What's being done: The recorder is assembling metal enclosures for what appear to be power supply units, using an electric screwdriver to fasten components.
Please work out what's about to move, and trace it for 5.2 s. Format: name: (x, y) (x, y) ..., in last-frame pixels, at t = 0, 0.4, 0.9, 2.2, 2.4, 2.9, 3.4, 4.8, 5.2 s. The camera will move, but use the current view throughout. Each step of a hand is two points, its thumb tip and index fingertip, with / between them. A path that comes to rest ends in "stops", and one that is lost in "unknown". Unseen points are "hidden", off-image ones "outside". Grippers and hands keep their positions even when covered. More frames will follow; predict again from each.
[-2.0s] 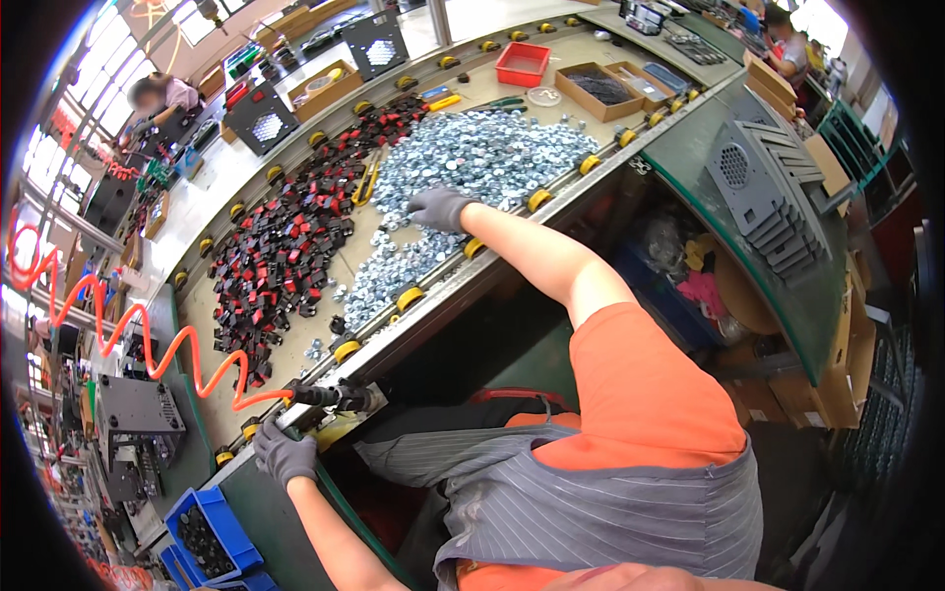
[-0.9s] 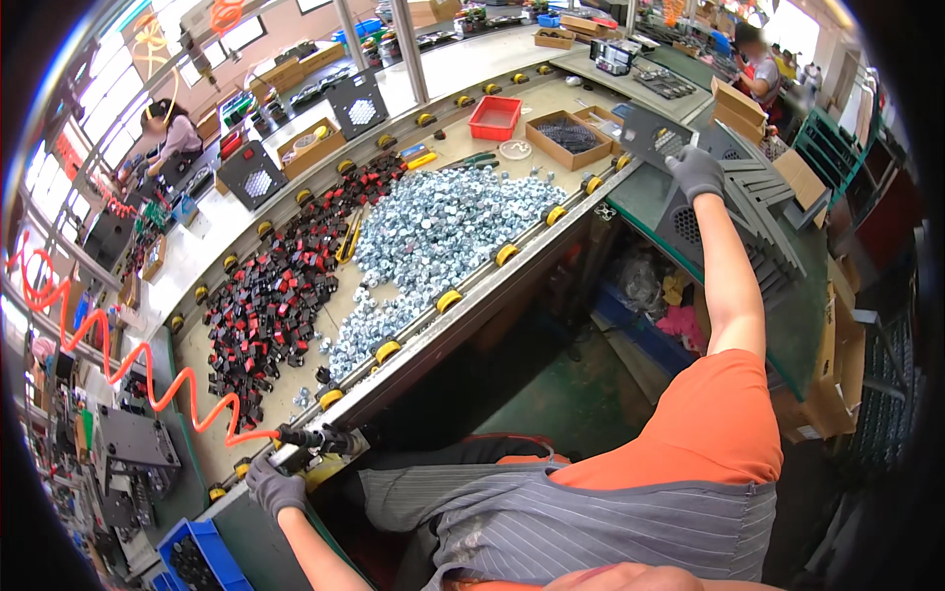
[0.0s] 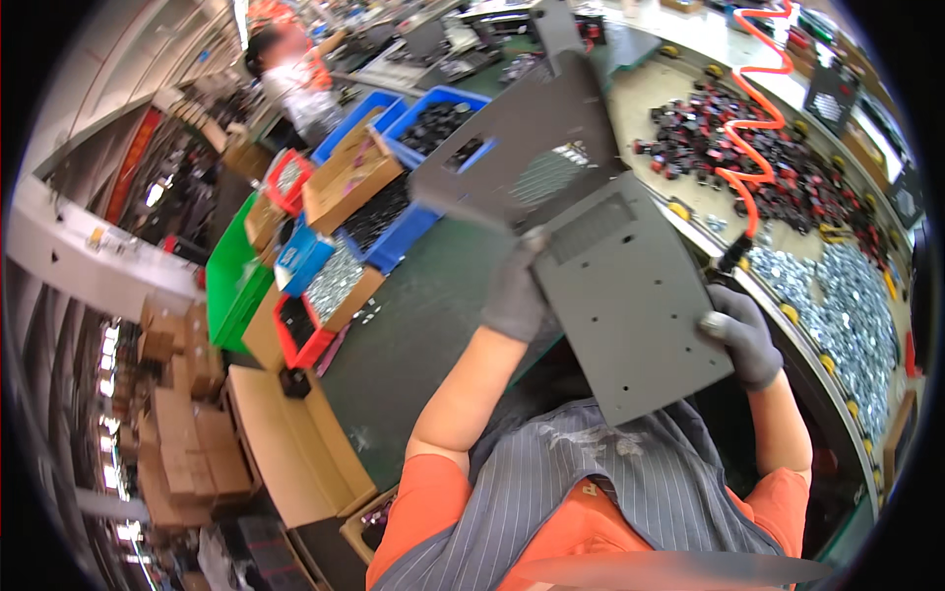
gray vented metal enclosure panel: (520, 148) (449, 335) (491, 315) (487, 306) (482, 312) (480, 320) (488, 325) (494, 320) (496, 317)
gray vented metal enclosure panel: (628, 295) (565, 261) (553, 255) (545, 248) stops
round black rubber foot: hidden hidden hidden hidden hidden hidden hidden (493, 281) (544, 280)
left hand: (544, 236)/(569, 221) (384, 336)/(376, 314) (486, 367)/(508, 342) (534, 385)/(534, 347) (537, 395)/(539, 352) (535, 395)/(535, 343) (538, 396)/(537, 341) (521, 355)/(483, 293) (550, 296)/(514, 238)
right hand: (721, 323)/(694, 305) (623, 237)/(616, 232) (607, 235)/(607, 213) (482, 161)/(475, 135) (479, 162)/(469, 154) (482, 156)/(469, 153) (486, 150)/(482, 149) (515, 281)/(497, 266) (545, 291)/(535, 221)

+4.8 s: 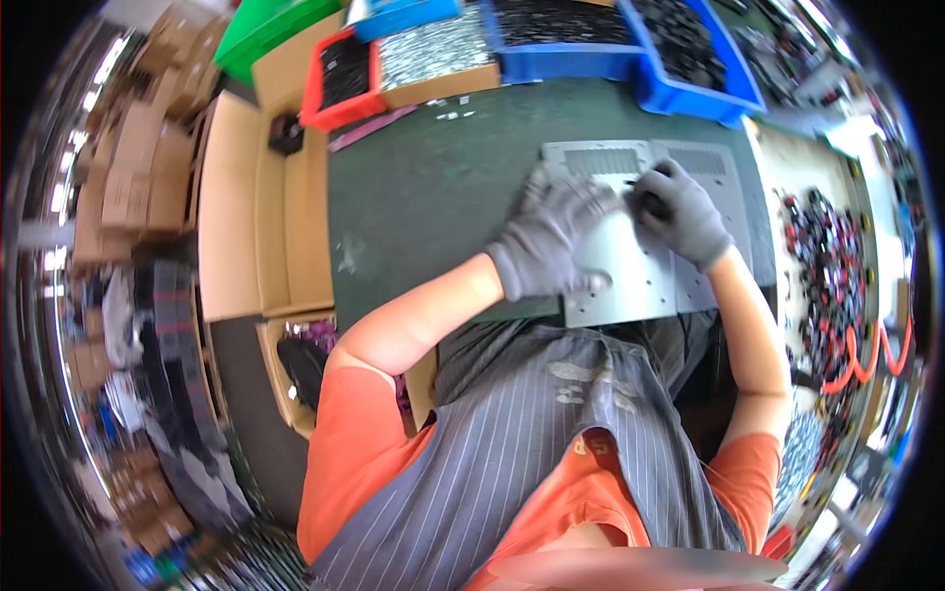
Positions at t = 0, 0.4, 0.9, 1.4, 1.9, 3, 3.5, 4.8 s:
power screwdriver with orange coiled hose: (805, 380) (805, 380) (805, 380) (805, 380) (805, 380) (762, 360) (825, 405) (787, 284)
round black rubber foot: (650, 207) (695, 259) stops
round black rubber foot: hidden (657, 229) (646, 209) (647, 211) (652, 220) stops
handful of silver screws: hidden hidden hidden hidden hidden (409, 35) (413, 70) (596, 287)
left hand: (605, 291)/(615, 199) (669, 259)/(677, 175) (647, 226)/(657, 202) (650, 227)/(660, 203) (621, 149)/(616, 131) (407, 14)/(411, 14) (413, 44)/(423, 33) (603, 228)/(622, 264)
right hand: (650, 215)/(646, 185) (671, 252)/(711, 185) (726, 121)/(733, 102) (689, 74)/(681, 66) (725, 237)/(728, 219) (743, 365)/(759, 345) (820, 394)/(845, 368) (805, 292)/(819, 235)

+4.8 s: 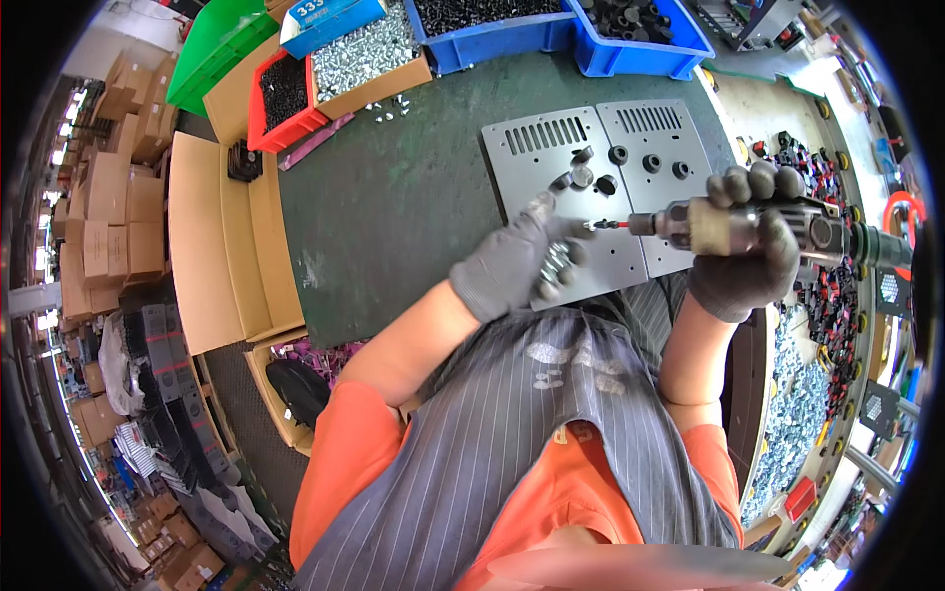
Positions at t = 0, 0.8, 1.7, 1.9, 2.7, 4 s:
power screwdriver with orange coiled hose: (760, 229) (676, 60) (462, 29) (597, 2) (774, 215) (754, 105)
round black rubber foot: (583, 155) (583, 155) (583, 155) (583, 155) (583, 155) (581, 120)
round black rubber foot: (561, 182) (486, 133) (498, 145) stops
handful of silver screws: (555, 263) hidden hidden hidden (562, 244) hidden
left hand: (553, 201)/(580, 236) (495, 140)/(489, 120) (512, 148)/(498, 135) (495, 131)/(486, 121) (572, 199)/(593, 197) (584, 132)/(572, 114)
right hand: (781, 234)/(788, 169) (644, 49)/(649, 6) (453, 78)/(454, 45) (536, 52)/(532, 8) (759, 212)/(762, 141) (731, 99)/(723, 72)

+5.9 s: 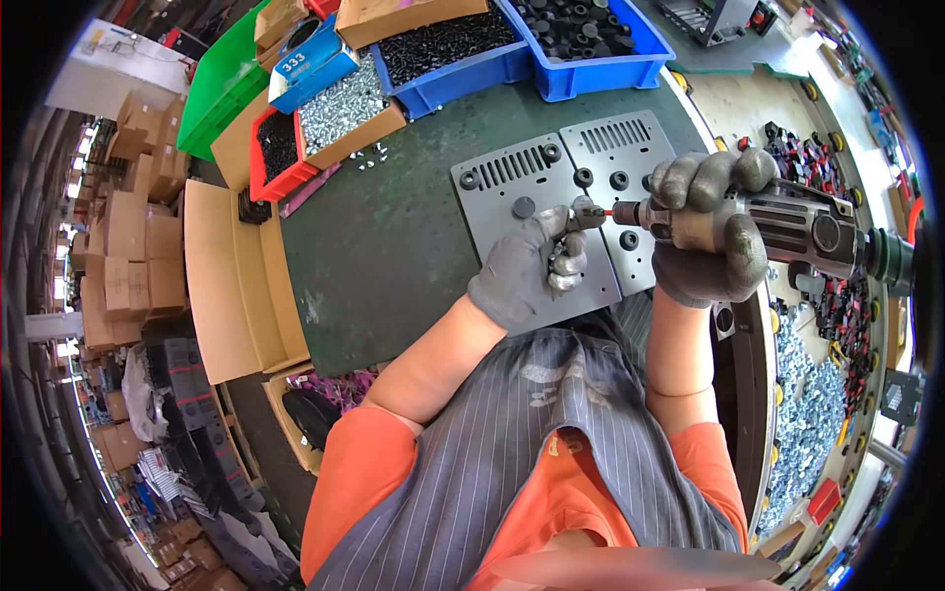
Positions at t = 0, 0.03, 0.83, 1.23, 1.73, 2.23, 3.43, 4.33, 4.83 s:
power screwdriver with orange coiled hose: (760, 229) (757, 228) (755, 149) (666, 51) (616, 38) (744, 169) (769, 96) (706, 42) (779, 222)
round black rubber foot: (583, 177) (583, 177) (583, 176) (578, 146) stops
handful of silver screws: (560, 254) (562, 254) hidden hidden (500, 173) (551, 244) hidden (553, 145) hidden
left hand: (559, 206)/(591, 220) (561, 207)/(593, 220) (588, 173)/(576, 152) (586, 149)/(576, 136) (503, 138)/(520, 129) (556, 190)/(581, 211) (659, 130)/(652, 117) (564, 106)/(581, 105) (602, 208)/(607, 218)
right hand: (739, 232)/(753, 163) (738, 231)/(751, 164) (751, 136)/(737, 106) (626, 61)/(627, 42) (579, 63)/(579, 47) (728, 175)/(713, 98) (735, 86)/(741, 74) (675, 47)/(678, 29) (784, 233)/(771, 148)

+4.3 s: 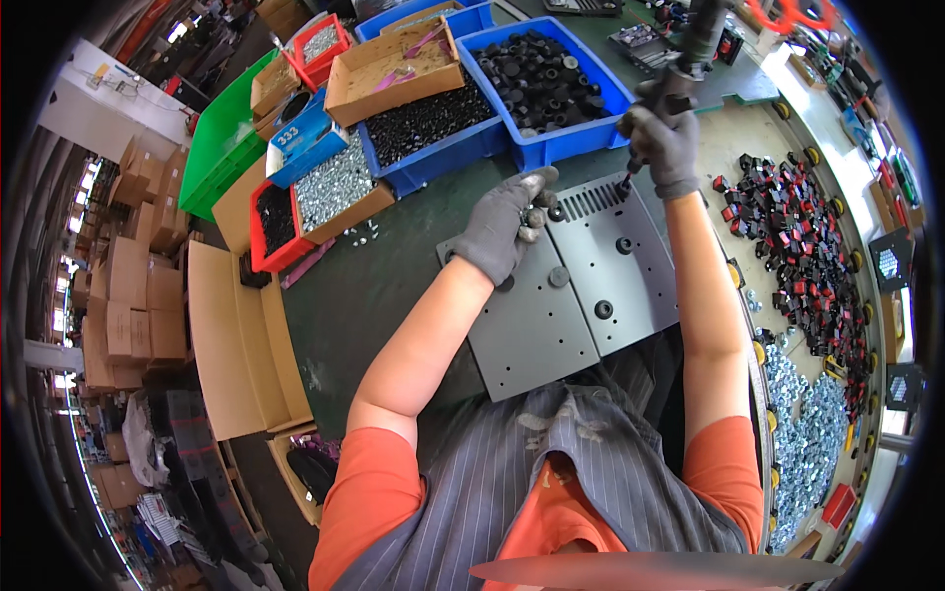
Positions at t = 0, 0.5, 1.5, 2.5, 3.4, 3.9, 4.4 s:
power screwdriver with orange coiled hose: (667, 96) (735, 278) (774, 299) (757, 251) (724, 377) (755, 321) (694, 299)
round black rubber foot: (604, 309) (604, 309) (604, 309) (604, 309) (604, 309) (609, 314) (614, 336)
left hand: (537, 181)/(553, 176) (575, 276)/(582, 285) (616, 254)/(604, 234) (654, 253)/(652, 243) (586, 334)/(618, 336) (609, 332)/(606, 302) (624, 343)/(613, 331)
right hand: (637, 108)/(640, 87) (740, 288)/(724, 208) (790, 298)/(775, 249) (715, 263)/(719, 228) (719, 399)/(729, 326) (745, 321)/(738, 270) (644, 315)/(652, 278)

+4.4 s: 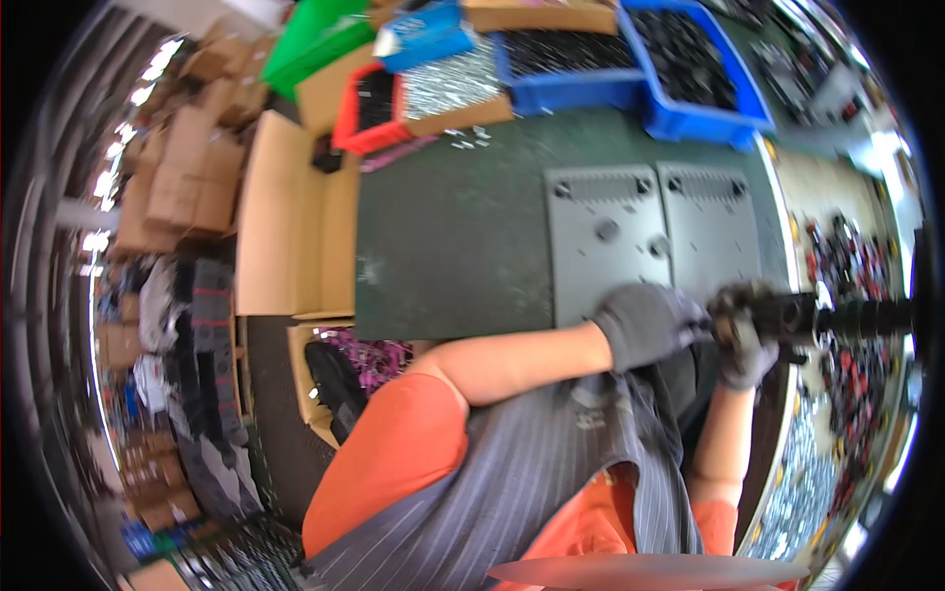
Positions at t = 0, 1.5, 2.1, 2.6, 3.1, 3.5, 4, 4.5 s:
power screwdriver with orange coiled hose: (783, 318) (792, 321) (812, 337) (791, 367) (759, 320) (761, 307) (776, 344) (776, 352)
round black rubber foot: (659, 245) (659, 245) (665, 247) (652, 320) (661, 326) stops
handful of silver screws: hidden hidden hidden hidden hidden (591, 269) (606, 327) (604, 338)
left hand: (700, 335)/(691, 321) (636, 286)/(661, 281) (661, 257)/(666, 228) (651, 331)/(656, 302) (655, 316)/(659, 299) (604, 239)/(624, 233) (633, 291)/(652, 294) (640, 299)/(660, 309)
right hand: (736, 314)/(751, 282) (777, 322)/(798, 251) (825, 339)/(822, 291) (781, 364)/(799, 312) (703, 322)/(724, 288) (712, 319)/(728, 272) (774, 361)/(788, 276) (782, 371)/(791, 294)

